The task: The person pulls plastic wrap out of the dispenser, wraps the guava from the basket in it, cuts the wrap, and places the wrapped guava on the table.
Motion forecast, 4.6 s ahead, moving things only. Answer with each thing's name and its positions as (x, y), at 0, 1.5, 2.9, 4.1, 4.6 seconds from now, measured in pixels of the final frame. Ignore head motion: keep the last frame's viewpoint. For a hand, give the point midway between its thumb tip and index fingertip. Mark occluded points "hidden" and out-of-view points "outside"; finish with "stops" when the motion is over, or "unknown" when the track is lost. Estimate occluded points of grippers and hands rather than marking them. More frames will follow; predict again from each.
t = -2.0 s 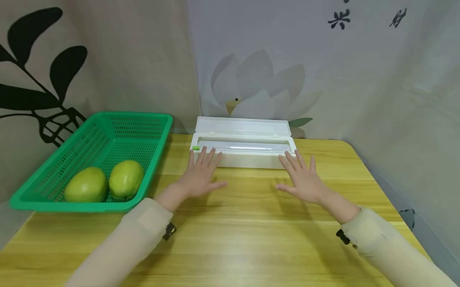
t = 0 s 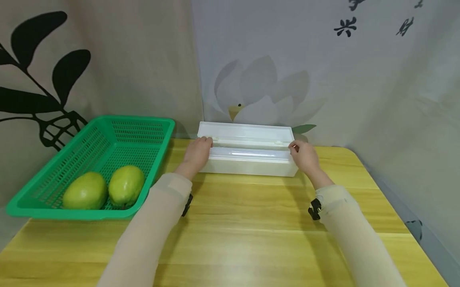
clear plastic wrap sheet: (250, 148) (247, 145) (254, 129) (258, 116) (258, 111)
left hand: (204, 147) (200, 133) (192, 105) (186, 76) (180, 65)
right hand: (286, 148) (287, 139) (310, 114) (332, 84) (343, 75)

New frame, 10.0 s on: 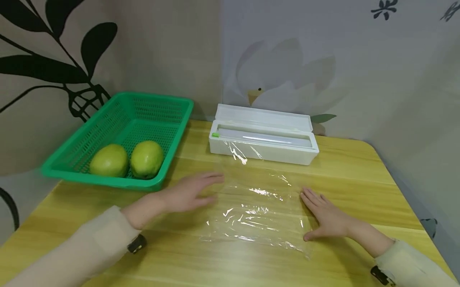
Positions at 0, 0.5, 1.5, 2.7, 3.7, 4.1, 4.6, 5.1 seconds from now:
green guava: (109, 162) (109, 162) (114, 160) (174, 126) (262, 171) (266, 179) (263, 184) (262, 184)
left hand: (215, 187) (126, 142) (109, 157) (169, 123) (254, 169) (260, 178) (256, 183) (255, 182)

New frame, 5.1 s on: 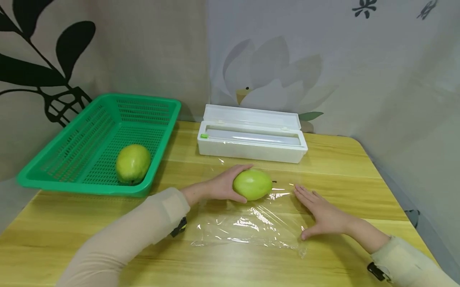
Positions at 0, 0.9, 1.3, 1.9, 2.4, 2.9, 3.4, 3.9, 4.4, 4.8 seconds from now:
clear plastic wrap sheet: (249, 205) (252, 204) (253, 204) (253, 194) (253, 186) (254, 181) (255, 176) (254, 174) stops
left hand: (245, 182) (201, 243) (199, 238) (203, 211) (206, 202) (205, 193) (205, 178) (206, 162) (205, 155) (206, 149)
right hand: (292, 211) (298, 249) (297, 245) (301, 226) (300, 207) (306, 198) (305, 187) (302, 178) (302, 176) (298, 170)

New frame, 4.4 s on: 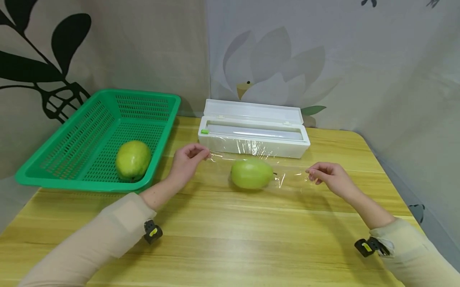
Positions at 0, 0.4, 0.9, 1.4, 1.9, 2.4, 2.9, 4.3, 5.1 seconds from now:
clear plastic wrap sheet: (255, 167) (255, 166) (254, 166) (252, 167) (251, 165) (253, 164) (253, 163) (250, 157) (251, 156)
green guava: (252, 174) (252, 173) (251, 169) (250, 170) (250, 169) (252, 167) (251, 166) (249, 158) (249, 157)
left hand: (206, 151) (207, 145) (206, 145) (206, 147) (233, 158) (243, 165) (242, 165) (237, 157) (235, 155)
right hand: (304, 172) (299, 165) (296, 166) (276, 161) (260, 165) (259, 166) (257, 169) (256, 160) (258, 160)

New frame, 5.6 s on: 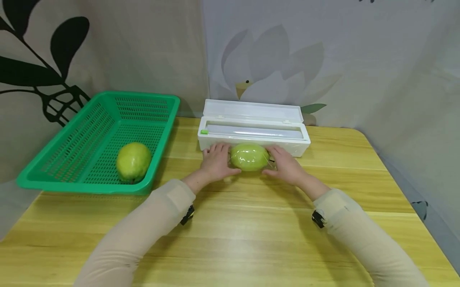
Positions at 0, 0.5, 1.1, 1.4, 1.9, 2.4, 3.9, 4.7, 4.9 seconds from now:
green guava: (249, 157) (251, 164) (250, 167) (249, 166) (251, 167) (250, 168) (250, 158) stops
left hand: (231, 157) (224, 149) (239, 154) (237, 153) (236, 151) (234, 152) (240, 155) stops

